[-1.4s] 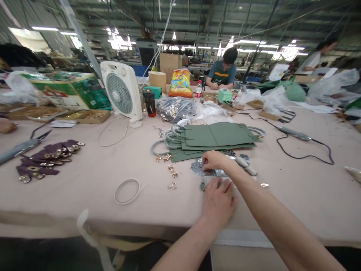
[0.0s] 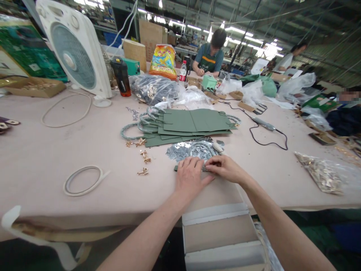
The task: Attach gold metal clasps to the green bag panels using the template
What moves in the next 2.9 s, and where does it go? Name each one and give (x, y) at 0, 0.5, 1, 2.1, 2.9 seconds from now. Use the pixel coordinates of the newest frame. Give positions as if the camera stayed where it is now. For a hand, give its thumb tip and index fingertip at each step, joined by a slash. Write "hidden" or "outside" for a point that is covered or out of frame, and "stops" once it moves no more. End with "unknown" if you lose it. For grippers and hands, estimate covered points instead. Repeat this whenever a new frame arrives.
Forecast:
left hand: (212, 177)/(205, 165) (211, 176)/(205, 164) (206, 162)/(202, 166) (205, 160)/(200, 166) (203, 160)/(204, 159)
right hand: (206, 168)/(205, 170) (205, 167)/(205, 168) (210, 167)/(208, 169) (210, 167)/(208, 169) (236, 201)/(238, 188)

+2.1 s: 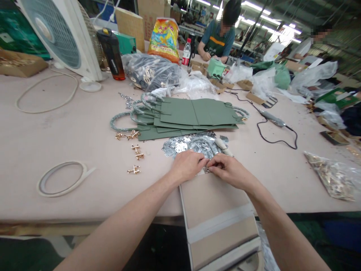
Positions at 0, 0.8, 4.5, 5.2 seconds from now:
beige-backed bag panel with grey strips: (219, 217) (218, 219) (189, 190) (222, 198)
left hand: (206, 160)/(200, 165) (204, 160)/(205, 159) (224, 170)/(223, 167) (223, 171)/(223, 167)
right hand: (212, 169)/(209, 170) (239, 209)/(242, 193) (200, 131)/(196, 132) (215, 133)/(211, 132)

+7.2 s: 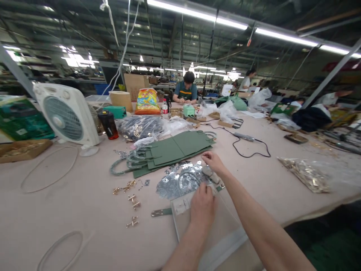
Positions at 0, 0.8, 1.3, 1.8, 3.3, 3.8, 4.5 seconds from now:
beige-backed bag panel with grey strips: (223, 237) (222, 244) (221, 246) (220, 246) (209, 256) stops
oblong silver backing plate: (202, 156) (213, 185) (211, 188) stops
oblong silver backing plate: hidden hidden hidden hidden (185, 199) (184, 206) (178, 207)
left hand: (214, 198)/(212, 193) (216, 196)/(211, 191) (216, 196)/(211, 189) (211, 203)/(214, 195) (184, 211)/(183, 210) (184, 215)/(181, 205) (182, 215)/(181, 205)
right hand: (201, 157)/(201, 158) (214, 186)/(212, 185) (213, 189)/(210, 188) (217, 188)/(216, 187) (184, 200)/(185, 198) (182, 206)/(183, 204) (180, 207)/(178, 206)

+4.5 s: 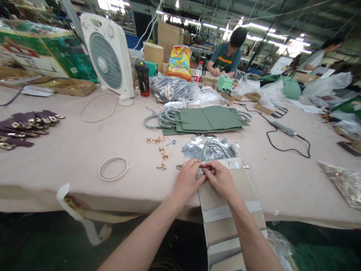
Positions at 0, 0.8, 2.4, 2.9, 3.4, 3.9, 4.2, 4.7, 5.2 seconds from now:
beige-backed bag panel with grey strips: (225, 211) (231, 210) hidden hidden (228, 203) (230, 209) (227, 208) (230, 207) (232, 206)
hand tool with pale handle: (236, 150) (236, 150) hidden hidden (254, 173) (264, 171) (258, 169) (253, 166) (264, 164)
right hand: (204, 169)/(202, 168) (239, 188)/(242, 178) unknown

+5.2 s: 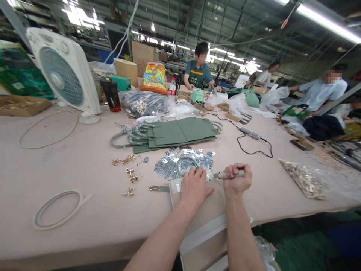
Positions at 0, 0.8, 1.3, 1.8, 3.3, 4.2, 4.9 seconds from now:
beige-backed bag panel with grey strips: (209, 226) (209, 228) (208, 224) (210, 229) (196, 234) (211, 224) (210, 223)
hand tool with pale handle: (231, 174) (212, 171) (216, 171) (238, 182) (192, 192) (182, 191) (176, 179)
left hand: (213, 189)/(207, 173) (212, 188)/(206, 173) (212, 189)/(206, 173) (200, 186)/(202, 169) (174, 191)/(176, 181) stops
right hand: (246, 163)/(237, 168) (214, 154)/(211, 163) (223, 158)/(220, 168) (250, 170)/(245, 178) (207, 176)/(198, 188) (188, 178)/(184, 189) (178, 159)/(177, 169)

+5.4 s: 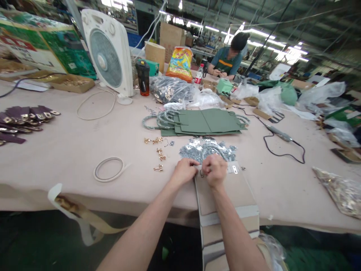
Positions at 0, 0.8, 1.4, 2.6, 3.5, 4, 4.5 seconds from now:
beige-backed bag panel with grey strips: (234, 207) (230, 212) (229, 210) (222, 208) (232, 208) (230, 217) (233, 214)
hand tool with pale handle: (208, 169) (277, 199) (263, 176) (233, 172) (262, 176) (264, 202) (272, 198)
left hand: (196, 172)/(200, 166) (199, 171)/(204, 164) (221, 174)/(223, 169) (219, 173)/(220, 171) (217, 171)/(220, 164) (219, 173)/(222, 172) (225, 182)/(223, 176)
right hand: (219, 154)/(215, 165) (305, 192)/(297, 201) (284, 163)/(275, 171) (247, 166)/(240, 173) (275, 161)/(266, 168) (249, 193)/(247, 198) (279, 174)/(268, 176)

